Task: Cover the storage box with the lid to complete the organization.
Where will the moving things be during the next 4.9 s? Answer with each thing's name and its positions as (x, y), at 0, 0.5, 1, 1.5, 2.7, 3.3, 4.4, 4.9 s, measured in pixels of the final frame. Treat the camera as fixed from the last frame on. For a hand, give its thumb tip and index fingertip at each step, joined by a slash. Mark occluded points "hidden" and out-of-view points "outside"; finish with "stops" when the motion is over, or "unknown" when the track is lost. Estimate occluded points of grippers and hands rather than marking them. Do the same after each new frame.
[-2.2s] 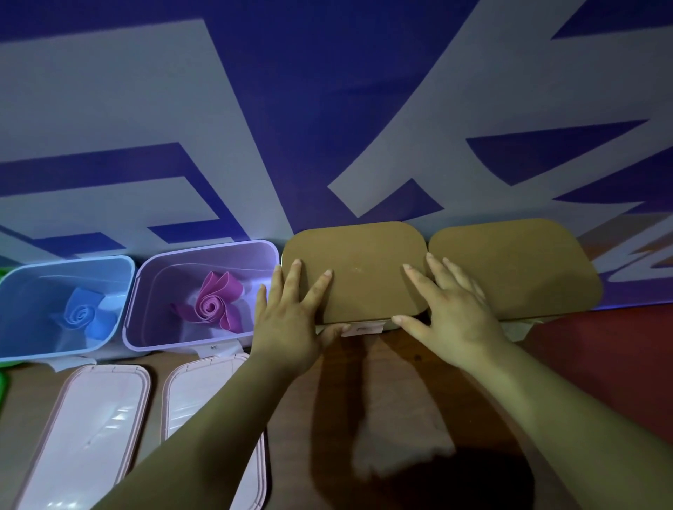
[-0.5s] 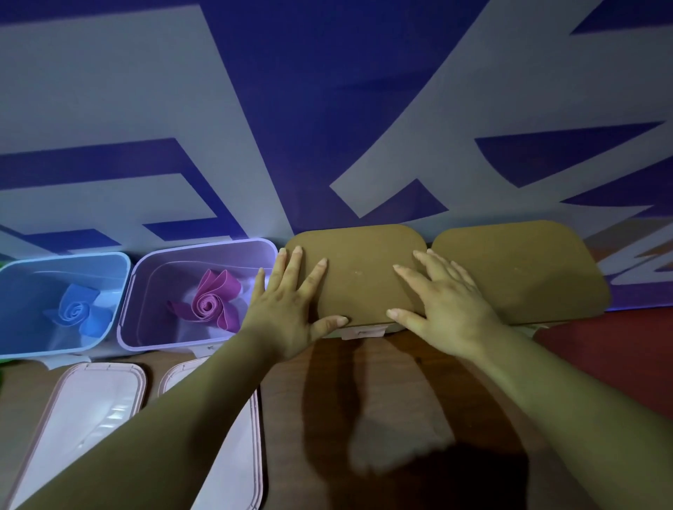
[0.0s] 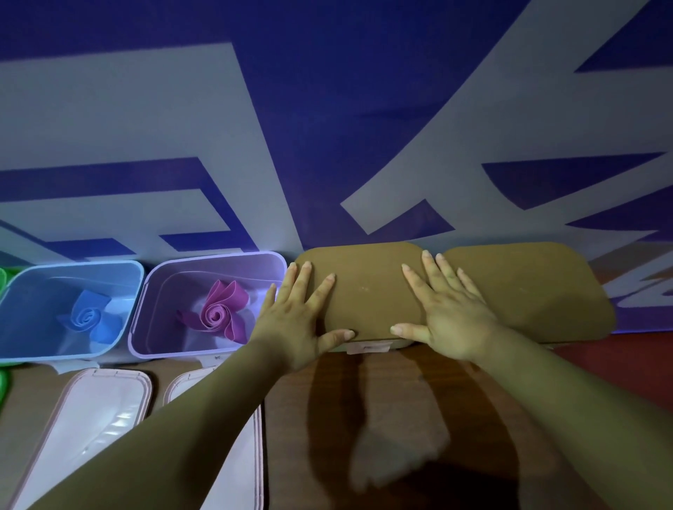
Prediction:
pale pink plastic lid: (229, 457) (229, 457) (229, 457) (229, 457) (154, 423) (170, 352) (214, 300) (213, 300)
left hand: (350, 330)/(329, 272) (300, 416)/(278, 344) outside outside outside/(70, 452) (115, 450)/(87, 370) (173, 348)/(166, 296) (179, 337)/(165, 288)
right hand: (393, 322)/(409, 261) (366, 394)/(381, 313) outside/(304, 465) outside/(232, 479) (210, 443)/(200, 404) (237, 367)/(241, 328) (236, 350)/(271, 307) (232, 342)/(272, 301)

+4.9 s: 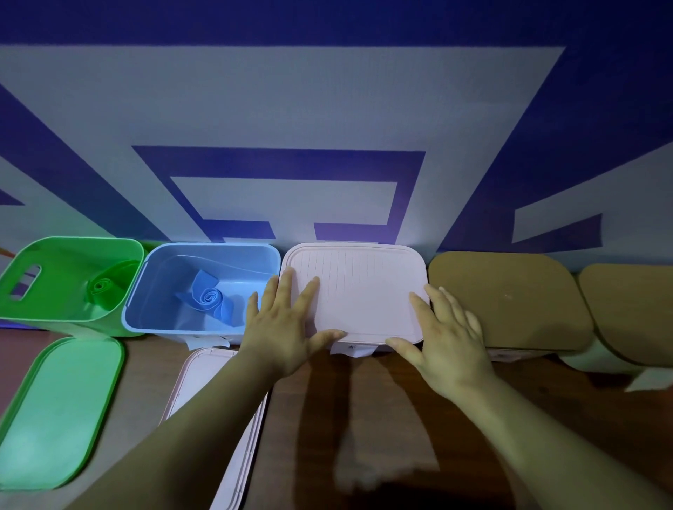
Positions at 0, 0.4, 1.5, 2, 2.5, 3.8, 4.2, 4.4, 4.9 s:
pale pink plastic lid: (202, 400) (202, 400) (202, 400) (202, 400) (202, 400) (284, 406) (289, 434) (262, 396) (208, 346)
left hand: (338, 326)/(312, 276) (341, 328)/(315, 268) (341, 318)/(320, 259) (274, 365)/(258, 310) (179, 489)/(159, 430) (209, 503)/(197, 459) outside/(182, 456) outside/(153, 458) (44, 498)/(37, 400)
right hand: (392, 336)/(414, 299) (385, 324)/(408, 278) (371, 307)/(391, 257) (347, 335)/(363, 278) (246, 471)/(259, 407) outside/(255, 477) outside/(275, 478) (283, 475)/(268, 428) (197, 386)/(204, 349)

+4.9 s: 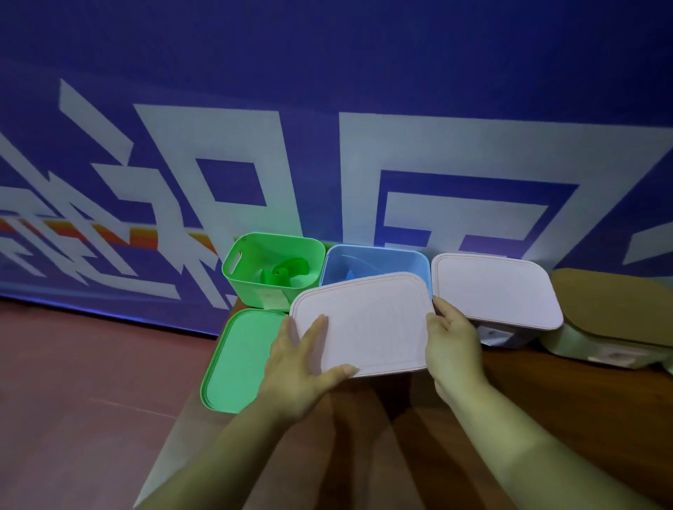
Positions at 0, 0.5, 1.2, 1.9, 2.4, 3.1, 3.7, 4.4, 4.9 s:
pale pink plastic lid: (364, 324) (366, 284) (376, 275) stops
left hand: (349, 366)/(320, 315) (351, 316)/(338, 275) (366, 298)/(353, 266) (366, 292)/(352, 262) (370, 288)/(359, 252) (371, 289)/(364, 255) (364, 282)/(359, 255) (261, 387)/(251, 346) (218, 405)/(207, 367)
right hand: (432, 316)/(427, 297) (397, 293)/(412, 270) (398, 301)/(417, 268) (397, 300)/(416, 270) (395, 288)/(412, 260) (390, 286)/(401, 257) (391, 287)/(402, 257) (325, 382)/(334, 339) (259, 412)/(269, 370)

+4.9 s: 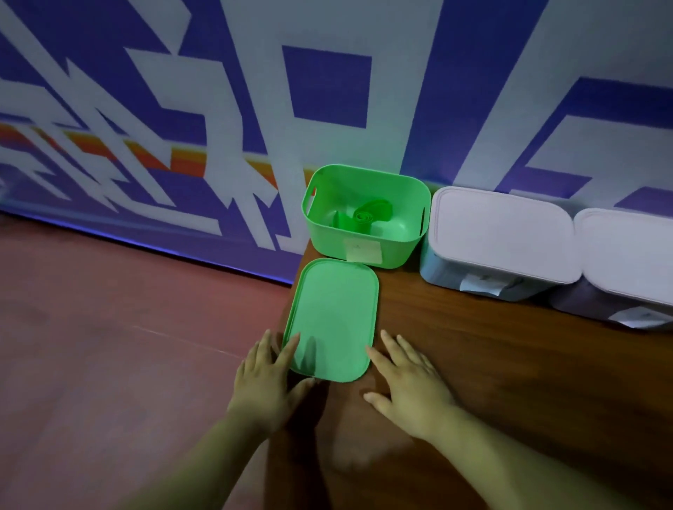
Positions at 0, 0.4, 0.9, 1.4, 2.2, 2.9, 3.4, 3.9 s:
green plastic lid: (333, 319) (332, 319) (329, 296) (341, 275) (365, 216) (369, 206) (367, 209) (364, 211)
left hand: (313, 376)/(293, 330) (303, 376)/(297, 337) (309, 318)/(300, 284) (321, 279)/(294, 221) (333, 235)/(315, 196) (342, 237)/(328, 195) (348, 223)/(324, 185) (343, 225)/(322, 185)
right hand: (364, 388)/(367, 339) (348, 390)/(349, 361) (367, 333)/(357, 307) (395, 269)/(390, 231) (430, 223)/(432, 198) (393, 243)/(416, 208) (393, 248)/(417, 216) (391, 227)/(412, 198)

